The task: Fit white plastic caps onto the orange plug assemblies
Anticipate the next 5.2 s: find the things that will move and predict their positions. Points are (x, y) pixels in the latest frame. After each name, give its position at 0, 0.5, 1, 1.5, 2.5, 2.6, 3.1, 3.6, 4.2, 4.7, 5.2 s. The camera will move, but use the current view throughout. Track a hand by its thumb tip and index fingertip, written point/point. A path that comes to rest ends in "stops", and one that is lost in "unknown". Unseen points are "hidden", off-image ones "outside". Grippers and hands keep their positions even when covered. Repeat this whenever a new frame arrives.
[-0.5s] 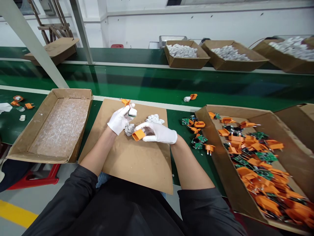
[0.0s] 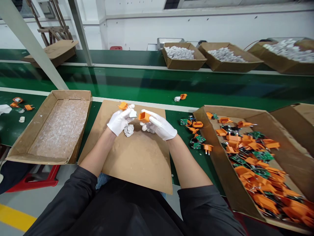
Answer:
hollow orange plug housing: (144, 117) (146, 119) (145, 120) (145, 120) (141, 121) (141, 121) (140, 126) (137, 134) stops
orange plug assembly with white cap: (126, 108) (129, 110) (131, 111) (131, 110) (134, 112) (134, 112) (131, 108) (127, 109) (142, 92) (134, 91) (134, 91)
left hand: (131, 109)/(134, 107) (135, 111)/(137, 109) (136, 113)/(137, 110) (138, 112)/(137, 111) (141, 114)/(139, 111) (141, 114)/(139, 112) (134, 108)/(134, 114) (133, 108)/(133, 115) (122, 103)/(126, 104) (130, 114)/(131, 110) (130, 119)/(131, 115)
right hand: (147, 116)/(140, 110) (141, 125)/(137, 120) (142, 123)/(137, 117) (143, 122)/(137, 116) (140, 123)/(134, 118) (141, 123)/(134, 120) (138, 130)/(135, 123) (132, 123)/(130, 117) (144, 97)/(145, 94) (153, 117)/(153, 115) (156, 113)/(157, 116)

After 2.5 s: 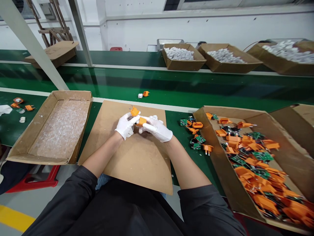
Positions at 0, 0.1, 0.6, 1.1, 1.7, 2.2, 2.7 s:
hollow orange plug housing: (141, 121) (142, 121) (140, 127) (137, 134) stops
orange plug assembly with white cap: (134, 113) (134, 112) (131, 108) (128, 109) (142, 93) (134, 92) (134, 92)
left hand: (141, 114)/(139, 112) (141, 114)/(139, 112) (134, 109)/(134, 114) (133, 109)/(133, 116) (122, 103)/(127, 104) (131, 114)/(131, 111) (130, 120)/(131, 115)
right hand: (141, 123)/(134, 119) (141, 123)/(134, 120) (139, 131)/(135, 124) (132, 123)/(130, 117) (144, 97)/(145, 94) (153, 118)/(153, 116) (156, 113)/(157, 117)

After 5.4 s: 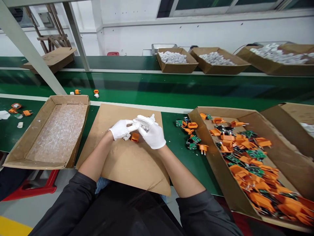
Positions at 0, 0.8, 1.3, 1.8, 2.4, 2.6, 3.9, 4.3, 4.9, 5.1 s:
orange plug assembly with circuit board: (182, 123) (182, 123) (182, 123) (165, 124) (139, 124) (141, 123) (140, 126) (142, 127) (141, 128) (140, 124)
left hand: (140, 125)/(138, 129) (131, 113)/(135, 123) (137, 118)/(138, 124) (139, 123)/(140, 125) (139, 122)/(141, 119) (136, 121)/(138, 118) (140, 121)/(144, 120) (144, 128)/(142, 122) (142, 129)/(143, 122) (139, 123)/(140, 116)
right hand: (137, 125)/(135, 117) (168, 111)/(165, 104) (182, 122)/(176, 116) (168, 128)/(160, 120) (139, 125)/(137, 114) (143, 123)/(140, 114) (141, 125)/(139, 123) (142, 125)/(143, 123) (143, 126)/(140, 124) (144, 124)/(140, 120)

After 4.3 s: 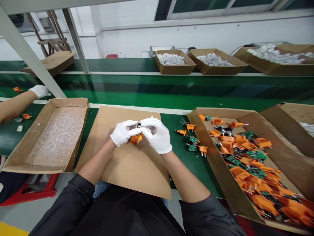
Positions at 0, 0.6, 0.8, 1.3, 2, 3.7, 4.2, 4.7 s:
left hand: (143, 130)/(141, 124) (141, 131)/(142, 125) (138, 125)/(139, 118) (136, 121)/(137, 116) (137, 123)/(139, 118) unknown

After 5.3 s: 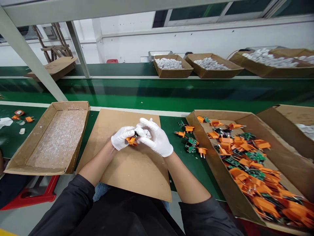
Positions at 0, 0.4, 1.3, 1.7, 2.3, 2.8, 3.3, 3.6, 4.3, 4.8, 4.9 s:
white plastic cap: (140, 131) hidden hidden hidden (143, 132) (144, 133) (143, 135) (143, 136) (144, 139) (143, 135) (141, 130)
left hand: (136, 132)/(141, 138) (140, 134)/(140, 140) (142, 136)/(143, 133) (143, 138)/(142, 134) (143, 136)/(146, 130) (143, 136)/(144, 134) (144, 139)/(146, 130) (144, 140)/(144, 132) (148, 140)/(154, 127) (146, 140)/(148, 132) (140, 130)/(142, 128)
right hand: (138, 136)/(135, 124) (140, 136)/(134, 130) (141, 132)/(138, 127) (143, 133)/(137, 135) (139, 135)/(138, 128) (141, 134)/(140, 128) (147, 131)/(140, 125) unknown

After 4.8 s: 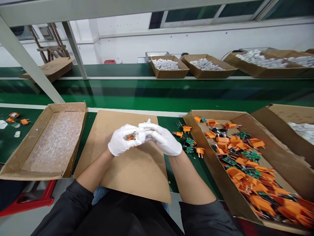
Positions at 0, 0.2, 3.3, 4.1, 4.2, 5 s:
orange plug assembly with circuit board: (132, 138) (132, 141) (131, 128) (126, 132) stops
white plastic cap: (141, 136) (139, 131) (138, 137) (137, 129) (136, 132) hidden
left hand: (144, 142)/(146, 133) (138, 132)/(140, 129) (135, 130)/(134, 144) (139, 131)/(139, 122) (139, 132)/(139, 122) (139, 135)/(136, 137)
right hand: (147, 131)/(138, 127) (147, 128)/(141, 123) (135, 138)/(131, 132) (140, 133)/(137, 125) (140, 133)/(135, 127) (137, 138)/(132, 131)

